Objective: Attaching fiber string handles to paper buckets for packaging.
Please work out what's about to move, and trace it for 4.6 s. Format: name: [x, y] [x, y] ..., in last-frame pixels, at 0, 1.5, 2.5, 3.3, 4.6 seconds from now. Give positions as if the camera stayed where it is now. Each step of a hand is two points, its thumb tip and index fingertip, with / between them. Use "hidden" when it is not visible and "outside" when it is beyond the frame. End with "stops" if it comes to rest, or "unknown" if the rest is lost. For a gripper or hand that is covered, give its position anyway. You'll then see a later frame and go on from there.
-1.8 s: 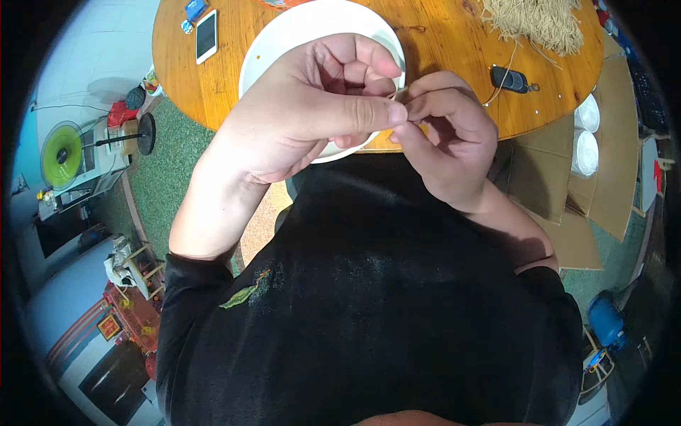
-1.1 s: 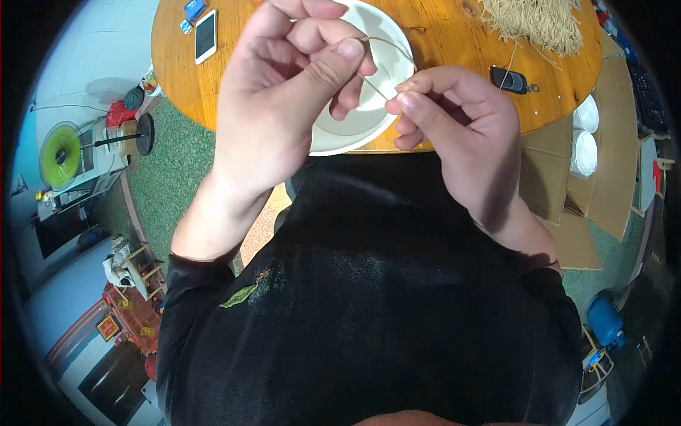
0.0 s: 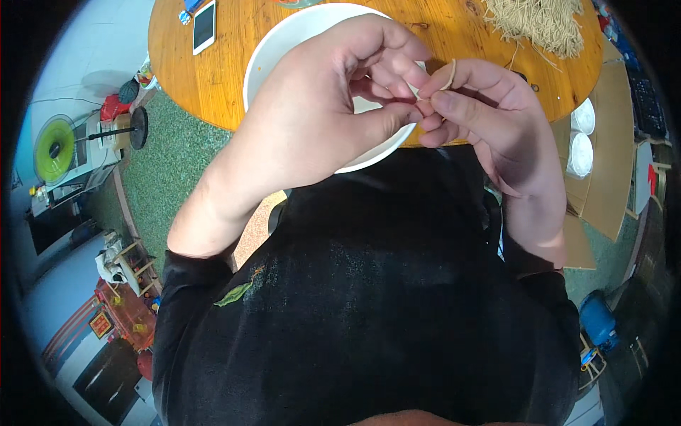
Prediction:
orange paper bucket with white inside: [319, 69] [319, 69] [319, 69] [319, 69] [305, 58]
tan fiber string: [447, 81] [463, 103] [488, 141] [462, 129] [384, 111]
left hand: [405, 112]/[424, 59] [429, 125]/[434, 109] [419, 108]/[416, 107] [400, 167]/[432, 122] [219, 87]/[221, 78]
right hand: [437, 94]/[429, 106] [445, 118]/[451, 116] [448, 121]/[459, 118] [414, 159]/[434, 155] [483, 160]/[472, 150]

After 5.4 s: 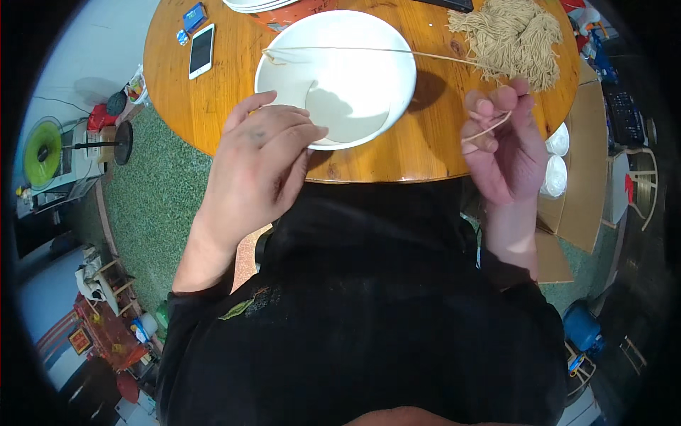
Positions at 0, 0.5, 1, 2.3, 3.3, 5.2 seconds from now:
orange paper bucket with white inside: [335, 81] [366, 76] [366, 76] [364, 61] [361, 71] [381, 65]
tan fiber string: [399, 51] [419, 73] [460, 96] [449, 81] [421, 89] [424, 124]
left hand: [301, 151]/[320, 131] [420, 166]/[422, 132] [394, 151]/[415, 139] [401, 125]/[403, 106] [393, 138]/[398, 109] [406, 119]/[403, 118]
right hand: [530, 101]/[513, 68] [494, 105]/[457, 73] [480, 130]/[479, 118] [500, 120]/[493, 115] [418, 132]/[417, 135] [436, 134]/[451, 127]

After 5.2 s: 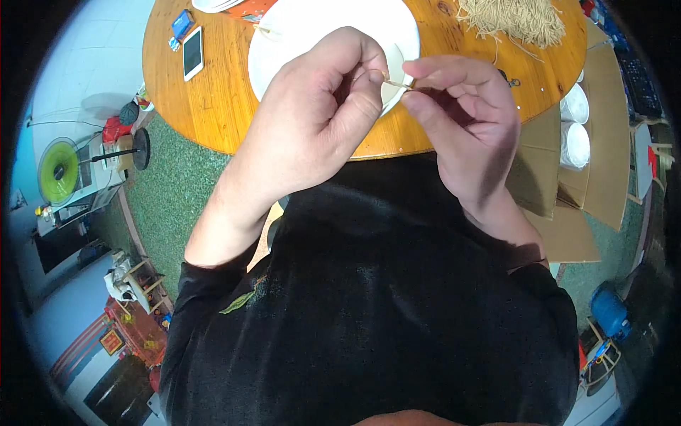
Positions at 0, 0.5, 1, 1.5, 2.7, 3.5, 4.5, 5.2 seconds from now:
tan fiber string: [396, 83] [405, 73] [410, 77] [400, 76] [407, 99] [407, 64] [429, 58] [423, 79]
left hand: [374, 81]/[374, 82] [398, 97]/[408, 74] [392, 81]/[402, 70] [390, 76]/[393, 78] [378, 69]/[369, 66] [390, 62]/[405, 44] [407, 94]/[406, 72] [406, 87]/[392, 90]
right hand: [413, 93]/[428, 82] [417, 82]/[438, 74] [422, 83]/[439, 76] [416, 81]/[426, 81] [414, 114]/[418, 111] [424, 73]/[414, 64] [440, 73]/[421, 69] [429, 98]/[430, 86]

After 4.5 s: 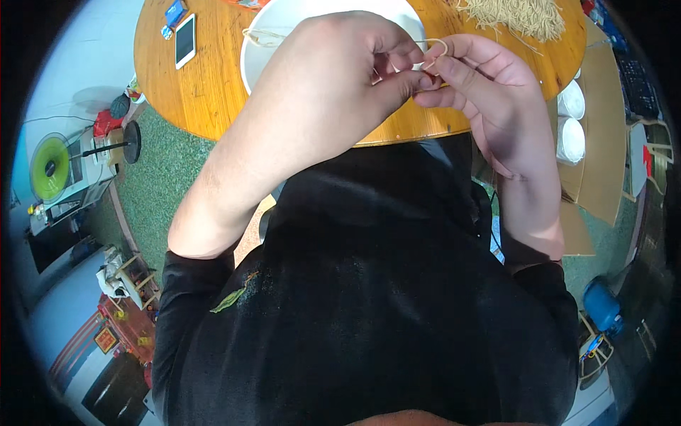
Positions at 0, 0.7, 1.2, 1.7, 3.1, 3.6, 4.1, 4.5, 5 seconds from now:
orange paper bucket with white inside: [330, 21] [330, 21] [330, 21] [330, 21] [330, 21] [330, 21] [330, 21] [310, 125] [354, 48]
tan fiber string: [431, 43] [425, 63] [428, 66] [431, 66] [421, 63] [408, 83] [410, 87] [166, 100] [293, 83]
left hand: [407, 78]/[406, 56] [406, 71]/[392, 74] [415, 79]/[407, 68] [412, 71]/[414, 60] [411, 75]/[410, 81] [378, 78]/[368, 74] [379, 123]/[368, 91] [239, 186]/[137, 175] [360, 217]/[352, 210]
right hand: [442, 58]/[422, 54] [430, 83]/[430, 71] [424, 76]/[428, 71] [419, 79]/[424, 76] [443, 73]/[472, 68] [440, 93]/[484, 76] [436, 83]/[476, 77] [442, 131]/[409, 46] [495, 64]/[419, 18]

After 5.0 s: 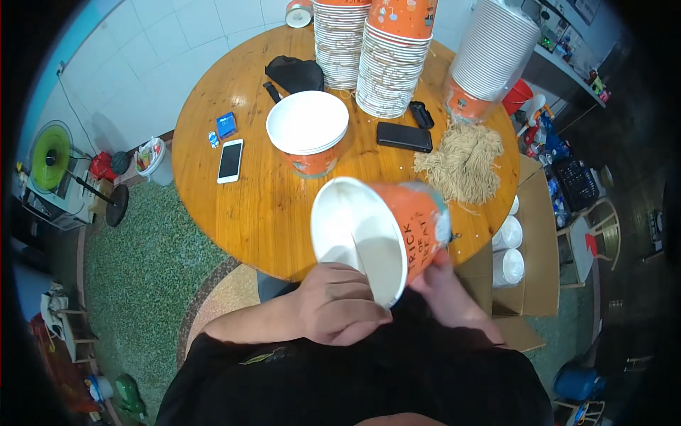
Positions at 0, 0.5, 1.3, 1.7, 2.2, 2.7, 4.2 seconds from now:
orange paper bucket with white inside: [381, 236] [471, 8] [392, 8] [379, 21] [379, 21] [379, 21] hidden
orange paper bucket with white inside: [308, 121] [308, 121] [308, 121] [308, 121] [304, 125] [305, 132] [351, 208]
left hand: [379, 314]/[378, 310] [331, 250]/[320, 225] [328, 248]/[322, 233] [326, 249]/[319, 234] [298, 170]/[268, 149] [289, 165]/[272, 139] [322, 220]/[318, 196]
right hand: [441, 241]/[403, 207] [498, 9]/outside outside [336, 82]/[346, 47] [304, 157]/[307, 158] [300, 165]/[302, 169] [361, 258]/[363, 247]

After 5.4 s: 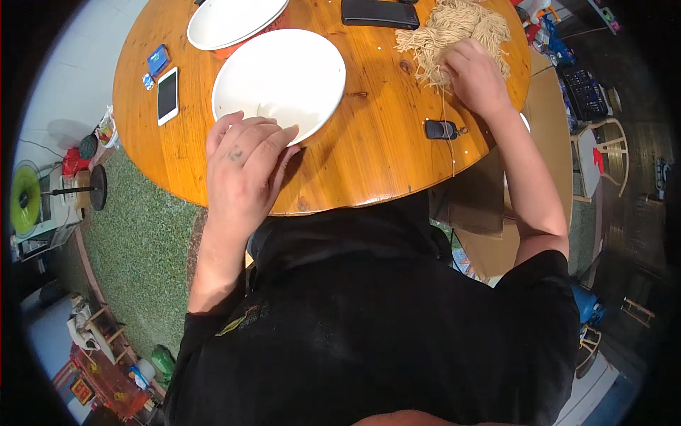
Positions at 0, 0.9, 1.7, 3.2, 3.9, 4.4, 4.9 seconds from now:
orange paper bucket with white inside: [280, 87] [278, 87] [278, 87] [278, 87] [277, 73] [269, 98] [273, 101]
tan fiber string: [447, 66] [362, 151] [370, 136] [334, 180] [364, 96] [327, 113] [328, 117]
left hand: [293, 148]/[292, 130] [366, 183]/[352, 143] [344, 179]/[357, 178] [332, 182]/[331, 196] [332, 99]/[326, 66] [302, 142]/[306, 108] [315, 145]/[315, 110]
right hand: [451, 66]/[448, 61] [362, 147]/[361, 143] [391, 111]/[389, 107] [342, 182]/[342, 175] [380, 97]/[377, 95] [333, 118]/[332, 120] [334, 121]/[334, 122]

